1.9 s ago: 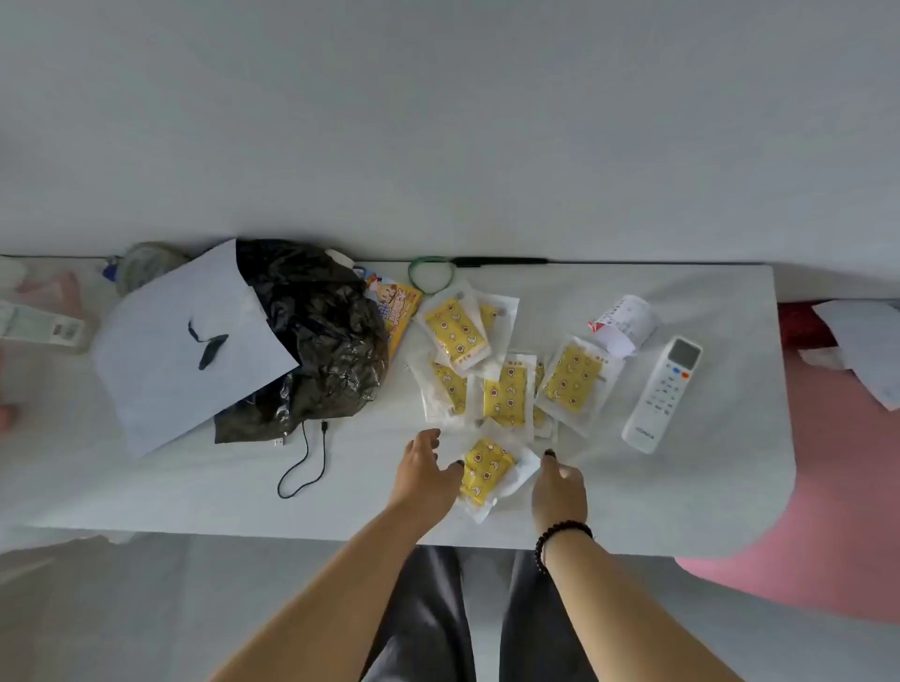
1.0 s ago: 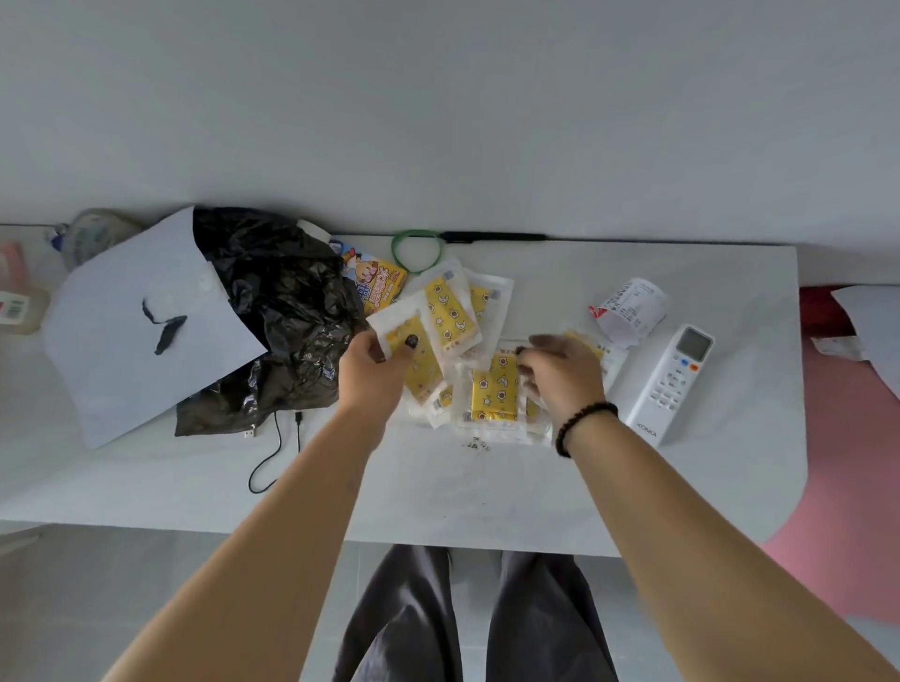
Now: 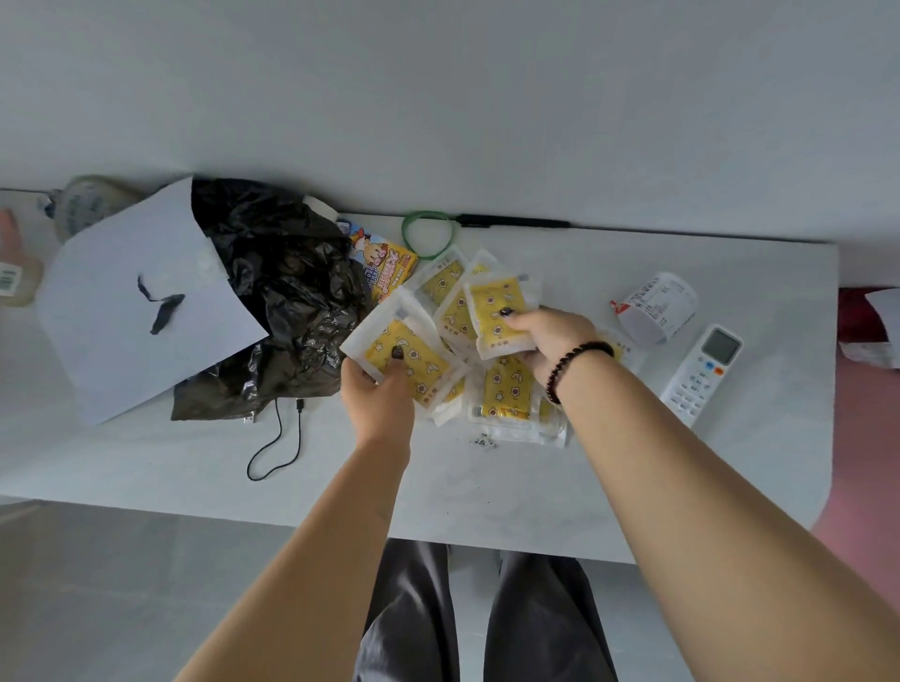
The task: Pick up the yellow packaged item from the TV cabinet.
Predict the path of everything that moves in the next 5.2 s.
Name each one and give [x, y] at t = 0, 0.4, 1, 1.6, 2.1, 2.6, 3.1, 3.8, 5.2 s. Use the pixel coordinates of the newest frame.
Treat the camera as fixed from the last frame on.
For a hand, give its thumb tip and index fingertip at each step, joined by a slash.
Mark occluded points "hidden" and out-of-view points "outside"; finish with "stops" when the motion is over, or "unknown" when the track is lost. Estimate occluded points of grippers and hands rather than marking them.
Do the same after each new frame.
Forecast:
bunch of yellow packets: [405, 357] [420, 370] [387, 370] [367, 363] [379, 369] [367, 522] hidden hidden hidden
yellow packet: [499, 312] [467, 358] [429, 386] [413, 372] [427, 376] [485, 517] hidden hidden hidden
yellow packet: [461, 312] [461, 312] [461, 312] [462, 313] [477, 370] hidden hidden hidden hidden
left hand: [395, 357]/[387, 352] [402, 367]/[411, 355] [384, 365]/[379, 360] [363, 361]/[371, 349] [372, 365]/[392, 353] [356, 505]/[396, 469] unknown
right hand: [496, 317]/[509, 315] [459, 381]/[471, 367] [481, 359]/[496, 345] [469, 306]/[516, 303] [509, 340]/[538, 337] [581, 456]/[544, 421] unknown

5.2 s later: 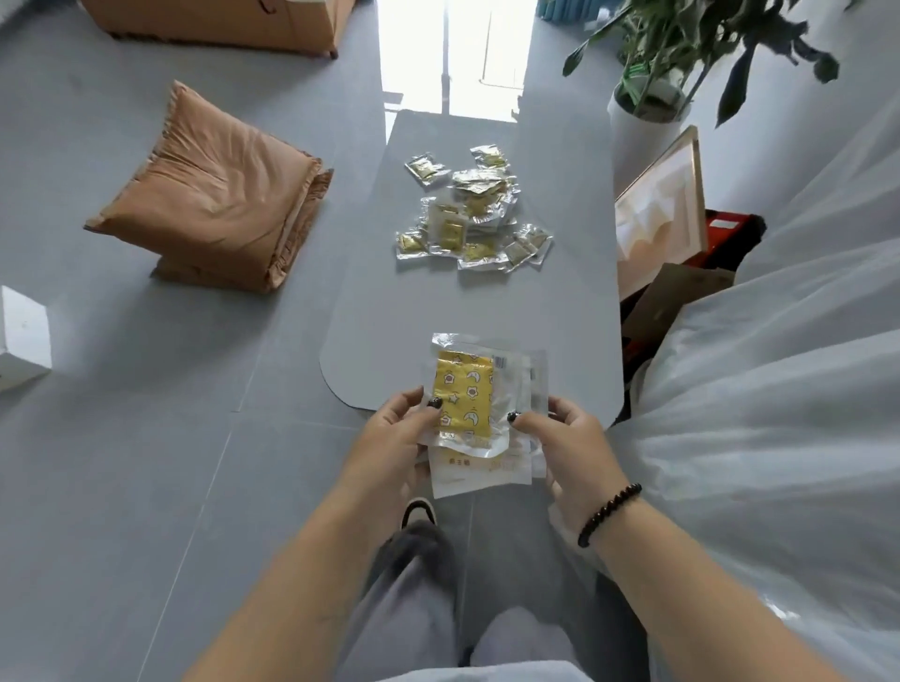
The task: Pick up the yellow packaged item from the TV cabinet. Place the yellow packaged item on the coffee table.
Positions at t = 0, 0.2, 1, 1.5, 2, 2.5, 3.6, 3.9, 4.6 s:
bunch of yellow packets: [474, 408] [472, 330] [464, 206] [443, 224] [454, 234] [475, 185] hidden hidden hidden
left hand: [440, 410]/[441, 390] [448, 337]/[441, 319] [444, 223]/[444, 220] [416, 234]/[419, 228] [437, 250]/[432, 246] [480, 213]/[489, 210] outside outside unknown
right hand: [507, 420]/[507, 399] [502, 348]/[503, 332] [484, 213]/[483, 216] [473, 237]/[476, 236] [494, 256]/[494, 253] [533, 220]/[532, 207] outside outside unknown

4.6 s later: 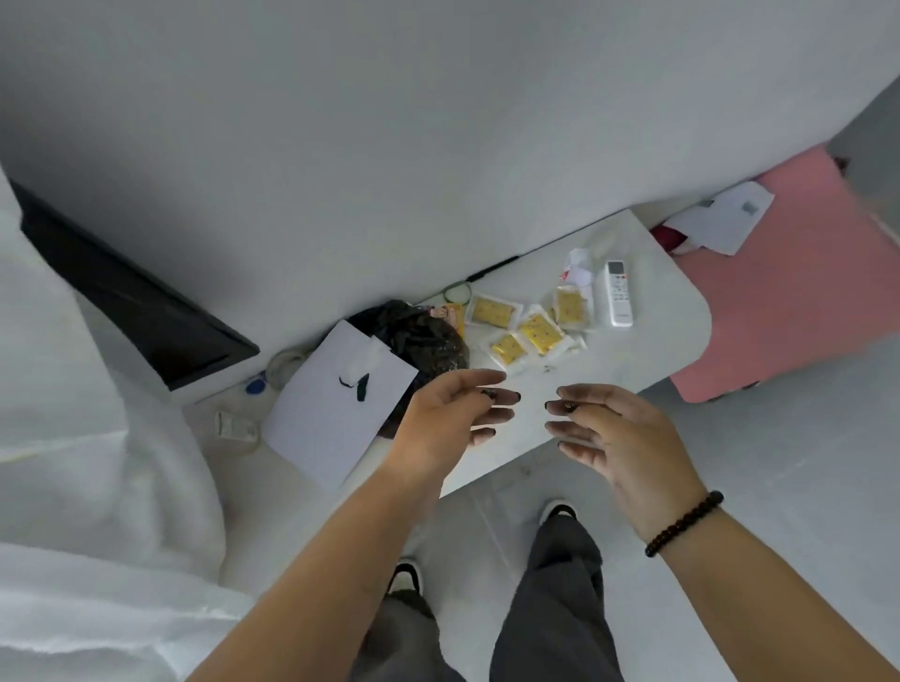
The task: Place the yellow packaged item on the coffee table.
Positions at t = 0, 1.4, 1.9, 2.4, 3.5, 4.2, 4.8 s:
bunch of yellow packets: [539, 333] [525, 333] [507, 351] [490, 347] [525, 350] [540, 330] [547, 307]
yellow packet: [492, 312] [492, 312] [492, 312] [503, 301] [603, 314] [545, 325] hidden
left hand: [484, 399]/[506, 378] [517, 339]/[517, 340] [513, 357]/[502, 353] [493, 356]/[488, 350] [521, 354]/[509, 353] [524, 333]/[522, 332] [533, 309]/[532, 305]
right hand: [570, 412]/[555, 397] [533, 339]/[555, 327] [530, 315]/[528, 308] [504, 306]/[513, 306] [597, 314]/[609, 308] [546, 329]/[547, 314] [561, 308]/[559, 294]

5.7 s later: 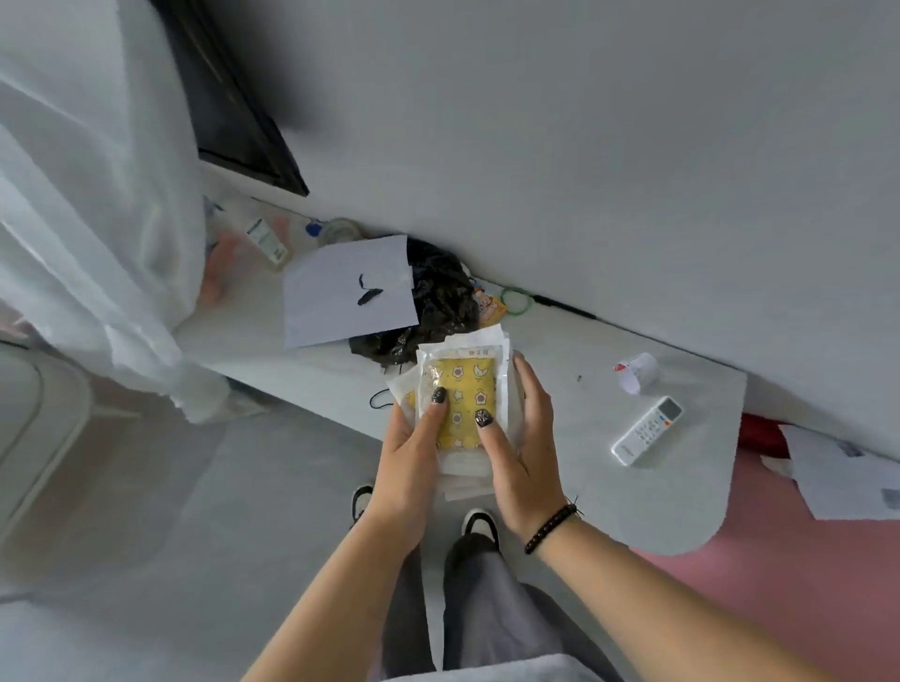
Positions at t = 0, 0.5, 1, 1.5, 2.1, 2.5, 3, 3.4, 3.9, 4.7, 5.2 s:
bunch of yellow packets: [463, 401] [165, 513] outside outside outside outside outside outside outside outside outside
left hand: [443, 400]/[449, 385] [103, 539]/[118, 515] outside outside outside outside outside outside outside outside outside
right hand: [483, 417]/[514, 354] [119, 557]/[138, 472] outside outside outside outside outside outside outside outside outside

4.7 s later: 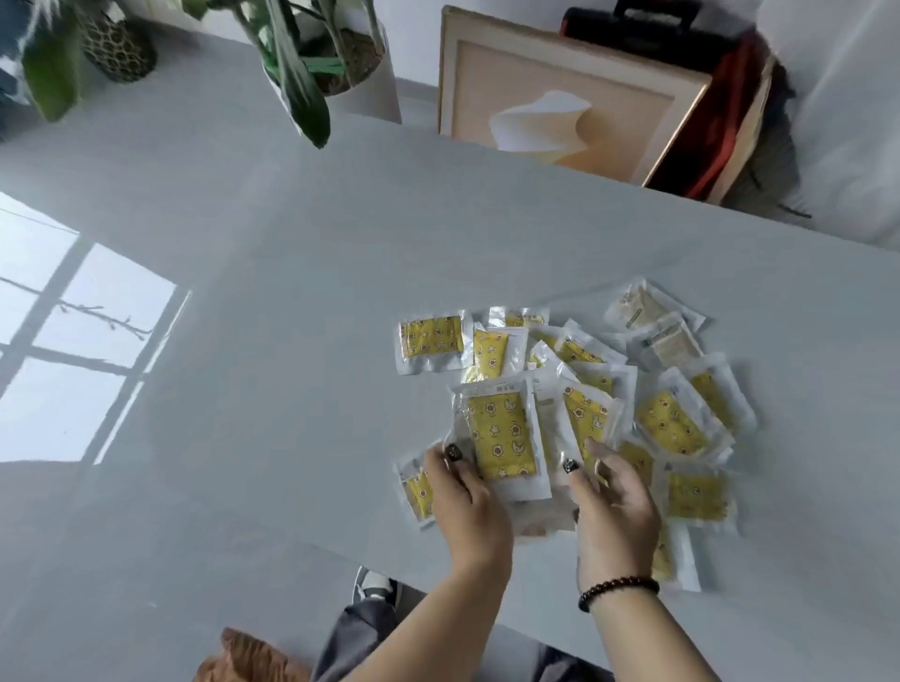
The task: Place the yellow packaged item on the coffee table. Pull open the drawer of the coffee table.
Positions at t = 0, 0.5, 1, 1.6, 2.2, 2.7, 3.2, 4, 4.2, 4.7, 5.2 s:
bunch of yellow packets: [523, 435] [498, 419] [511, 426] stops
white coffee table drawer: hidden hidden hidden hidden hidden [490, 582] [490, 582] [487, 597] [478, 638] outside outside
left hand: [449, 460]/[470, 461] [399, 410]/[402, 381] [440, 487]/[454, 445] [446, 503]/[459, 456] [444, 507]/[457, 456] [432, 530]/[445, 481] [423, 603]/[432, 568] [433, 647]/[452, 629] [435, 648]/[456, 629] [408, 650]/[394, 618] [412, 656]/[414, 640]
right hand: [572, 467]/[584, 443] [556, 460]/[561, 430] [489, 489]/[495, 441] [478, 502]/[490, 460] [472, 511]/[484, 463] [474, 516]/[482, 479] [456, 670]/[456, 651] [454, 649]/[473, 591] outside/[463, 634] outside/[454, 666] outside

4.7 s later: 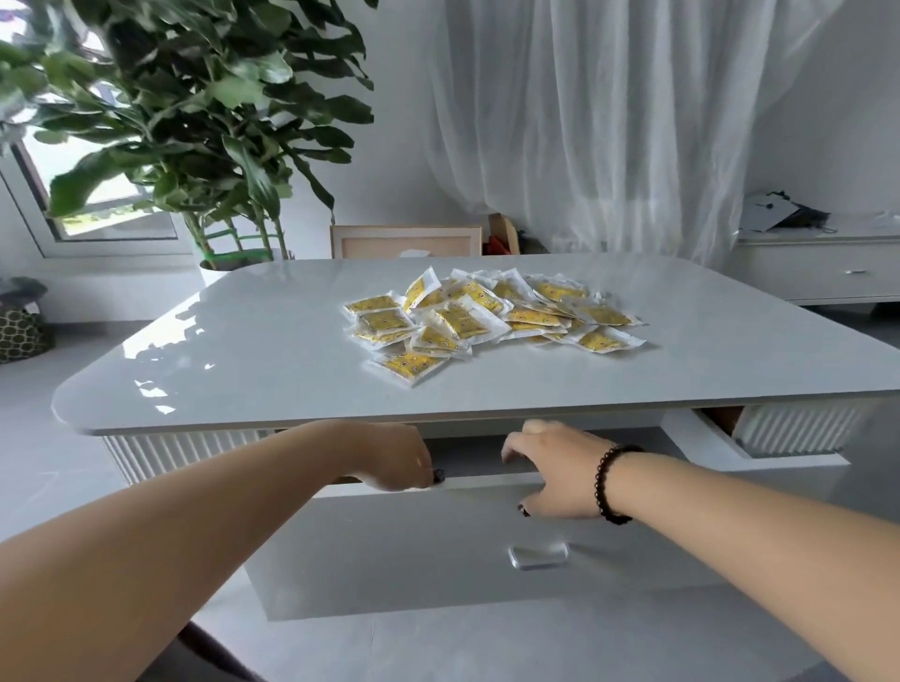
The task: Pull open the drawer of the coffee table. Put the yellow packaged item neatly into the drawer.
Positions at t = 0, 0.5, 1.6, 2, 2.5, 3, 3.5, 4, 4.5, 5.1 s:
small stack of yellow packets: hidden hidden [436, 349] [452, 324] [449, 320] [437, 307] [407, 310] [465, 305] [488, 308] [482, 344]
white coffee table drawer: [537, 541] [548, 604] [491, 471] stops
left hand: [446, 469]/[417, 486] [455, 487]/[451, 490] [432, 334]/[406, 343] [437, 339]/[416, 320] [390, 316]/[397, 296] [390, 283]/[397, 274] [351, 284]/[355, 272] [426, 308]/[437, 302] [448, 336]/[452, 305] [463, 384]/[475, 353]
right hand: [514, 505]/[506, 467] [510, 570]/[553, 545] [479, 412]/[484, 414] [485, 332]/[487, 341] [498, 333]/[510, 314] [434, 345]/[442, 319] [444, 319]/[448, 321] [460, 314]/[469, 306] [521, 295]/[540, 280] [517, 297]/[513, 299]

